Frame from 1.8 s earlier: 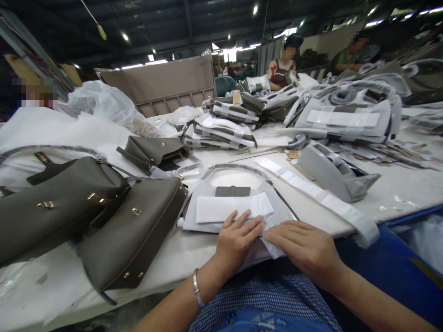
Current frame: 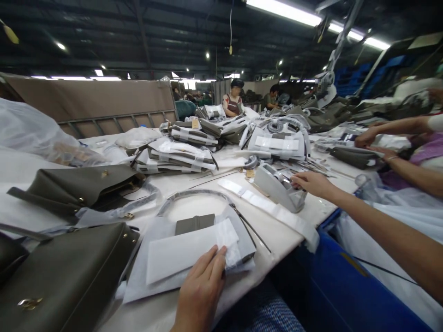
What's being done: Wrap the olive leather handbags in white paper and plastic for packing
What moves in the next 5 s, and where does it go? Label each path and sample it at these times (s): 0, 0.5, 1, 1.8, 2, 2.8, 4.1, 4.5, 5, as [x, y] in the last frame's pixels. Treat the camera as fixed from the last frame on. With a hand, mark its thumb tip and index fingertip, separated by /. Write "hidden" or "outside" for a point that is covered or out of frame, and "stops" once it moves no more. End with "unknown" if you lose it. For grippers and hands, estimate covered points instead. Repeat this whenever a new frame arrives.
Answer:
thin white paper band: [232, 247] [230, 247] [229, 246] [230, 246] [228, 245] [223, 245] [226, 245] stops
piece of clear tape: hidden hidden hidden [325, 211] [318, 229] [229, 246] [228, 255] [227, 254] [229, 250]
left hand: [214, 271]/[226, 253] [211, 272]/[225, 251] [210, 273]/[226, 252] [215, 270]/[227, 253] [215, 270]/[228, 255] [224, 268]/[227, 258] [222, 289]/[243, 269] stops

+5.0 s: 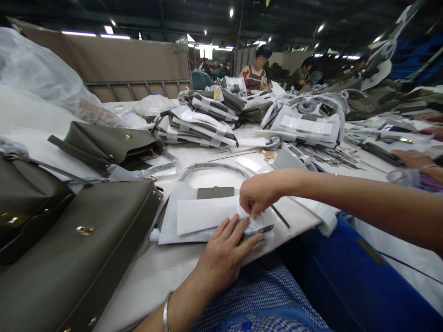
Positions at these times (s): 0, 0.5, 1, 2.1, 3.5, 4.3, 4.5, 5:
piece of clear tape: [252, 219] [249, 214] [248, 209] [253, 216] [249, 210] hidden hidden hidden
left hand: [241, 251]/[263, 235] [241, 252]/[262, 234] [244, 252]/[262, 234] [248, 247]/[263, 231] [244, 252]/[263, 234] [248, 252]/[260, 228] stops
right hand: [257, 219]/[255, 216] [246, 207]/[247, 206] [240, 197]/[243, 192] [261, 222]/[260, 224] [251, 207]/[242, 189] [214, 179]/[213, 174] [214, 174]/[213, 170] [218, 156]/[215, 159]

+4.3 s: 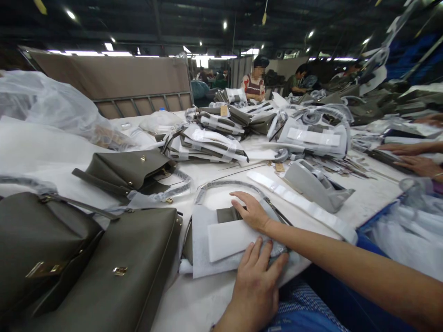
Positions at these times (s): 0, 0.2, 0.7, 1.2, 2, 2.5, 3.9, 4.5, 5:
olive handbag wrapped in white paper: [235, 238] [235, 238] [235, 237] [236, 235] [240, 230] [241, 223] [254, 214] [246, 215] [236, 199]
thin white paper band: [270, 240] [269, 240] [270, 235] [271, 238] [271, 223] [269, 216] [280, 203] [271, 203] [255, 183]
left hand: [278, 280]/[288, 254] [279, 278]/[286, 253] [277, 279]/[287, 254] [278, 278]/[287, 251] [272, 259]/[282, 241] [229, 256]/[245, 231] [236, 238]/[245, 219] [235, 253]/[237, 228] [219, 230]/[218, 207]
right hand: [233, 201]/[230, 195] [232, 196]/[230, 191] [235, 178]/[230, 179] [240, 195]/[235, 191] [286, 255]/[275, 239] [293, 241]/[277, 234] [256, 245]/[250, 236] [253, 239]/[251, 239] [310, 212]/[301, 205]

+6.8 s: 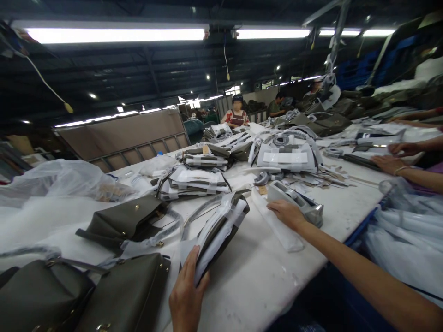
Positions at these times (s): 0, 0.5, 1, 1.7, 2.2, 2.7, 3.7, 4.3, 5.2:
olive handbag wrapped in white paper: [218, 235] [218, 233] [216, 231] [215, 228] [226, 244] [225, 259] [232, 251] [231, 250] [234, 234]
thin white paper band: [235, 214] [232, 213] [231, 212] [229, 208] [247, 229] [249, 264] [251, 238] [252, 233] [253, 220]
thin white paper band: [285, 258] [268, 271] [257, 274] [232, 300] [228, 300] [201, 248] [202, 271] [230, 301] [233, 287]
left hand: [200, 269]/[196, 247] [199, 268]/[194, 246] [199, 270]/[193, 246] [199, 266]/[193, 245] [218, 281]/[222, 264] [226, 294]/[231, 279] [224, 293]/[226, 277] [219, 297]/[222, 274] [211, 270]/[209, 243]
right hand: [269, 208]/[266, 209] [264, 268]/[257, 257] [239, 251]/[233, 232] [234, 317]/[223, 278] [224, 278]/[218, 277] [195, 234]/[198, 230] [206, 276]/[200, 283] [240, 304]/[230, 305] [232, 270]/[227, 270]

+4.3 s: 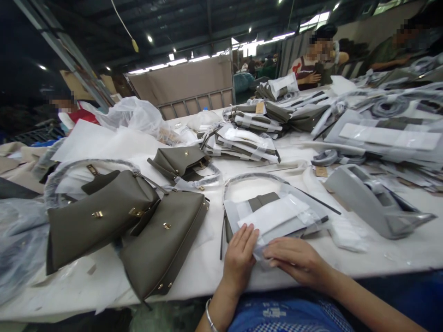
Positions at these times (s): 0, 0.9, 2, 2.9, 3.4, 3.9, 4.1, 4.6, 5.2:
olive handbag wrapped in white paper: [271, 217] [281, 204] [275, 217] stops
thin white paper band: [302, 211] [309, 198] [303, 212] [297, 206] [299, 209] stops
thin white paper band: [262, 254] [264, 245] [261, 275] [248, 221] [260, 260] [254, 244] [256, 245] [256, 249] [260, 267]
left hand: [249, 246]/[258, 232] [249, 225]/[251, 203] [249, 243]/[257, 229] [247, 242]/[257, 229] [256, 246]/[258, 229] [252, 246]/[258, 230] [246, 241]/[258, 230] [242, 246]/[257, 231] [248, 241]/[257, 232]
right hand: [273, 261]/[263, 257] [265, 232]/[259, 230] [264, 274]/[274, 288] [249, 213]/[240, 207] [273, 261]/[265, 250] [263, 242]/[256, 242] [266, 245]/[257, 245] [267, 253]/[258, 251] [277, 270]/[265, 263]

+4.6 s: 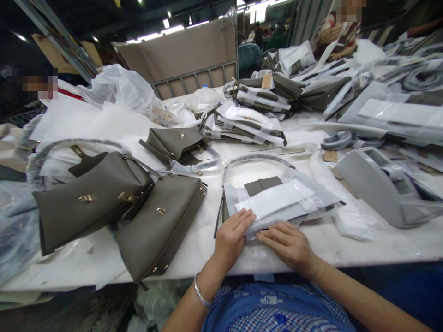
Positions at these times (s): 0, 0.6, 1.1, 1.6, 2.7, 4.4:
thin white paper band: [306, 197] [305, 198] [309, 199] [307, 196] [298, 192] [305, 195]
thin white paper band: [255, 235] [258, 253] [255, 256] [259, 267] [246, 214] [254, 218]
left hand: [239, 231]/[256, 217] [247, 227]/[257, 218] [247, 228]/[258, 219] [248, 227]/[257, 218] [243, 227]/[254, 217] [242, 227]/[253, 215]
right hand: [266, 240]/[256, 237] [275, 256]/[263, 249] [272, 271]/[258, 264] [280, 279]/[264, 277] [250, 204]/[253, 207] outside

